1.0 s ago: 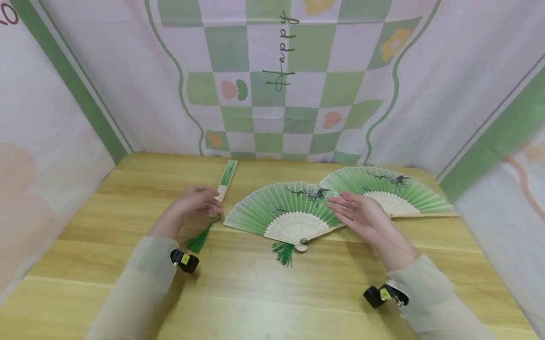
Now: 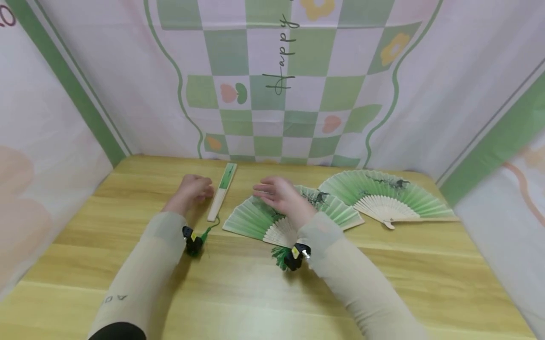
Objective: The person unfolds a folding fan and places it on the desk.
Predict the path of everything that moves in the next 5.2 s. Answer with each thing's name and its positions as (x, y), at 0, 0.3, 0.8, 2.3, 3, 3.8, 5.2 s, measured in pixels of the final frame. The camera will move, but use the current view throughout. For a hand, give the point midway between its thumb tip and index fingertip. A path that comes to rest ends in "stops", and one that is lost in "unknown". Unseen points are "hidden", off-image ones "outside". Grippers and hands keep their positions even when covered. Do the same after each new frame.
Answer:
green folding fan with tassel: (222, 192) (222, 192) (228, 192) (237, 192) (251, 203) (264, 215) (270, 206)
left hand: (221, 181) (223, 181) (230, 183) (244, 188) (258, 189) (267, 187) (262, 189)
right hand: (274, 181) (258, 183) (252, 185) (252, 188) (267, 196) (278, 205) (294, 200)

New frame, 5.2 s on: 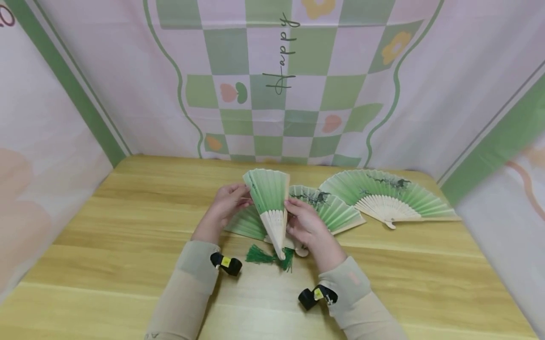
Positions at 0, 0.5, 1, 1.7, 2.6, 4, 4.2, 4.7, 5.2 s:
green folding fan with tassel: (271, 206) (274, 203) (277, 201) (280, 198) (285, 192) (293, 180) (293, 179) (291, 179) (289, 177)
left hand: (263, 189) (263, 188) (263, 188) (260, 191) (255, 189) (251, 190) (249, 190) (247, 189) (243, 188)
right hand: (295, 200) (302, 198) (307, 196) (317, 195) (329, 192) (346, 192) stops

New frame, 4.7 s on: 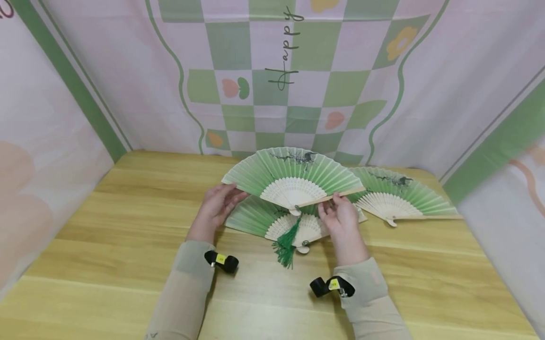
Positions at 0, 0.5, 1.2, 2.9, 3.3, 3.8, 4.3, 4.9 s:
green folding fan with tassel: (293, 177) (291, 174) (290, 172) (183, 159) (191, 170) (195, 178) (194, 183) (199, 184)
left hand: (248, 186) (244, 184) (241, 185) (129, 179) (143, 188) (150, 191) (147, 196) (134, 204)
right hand: (348, 190) (348, 193) (345, 195) (242, 179) (246, 185) (248, 189) (248, 193) (258, 187)

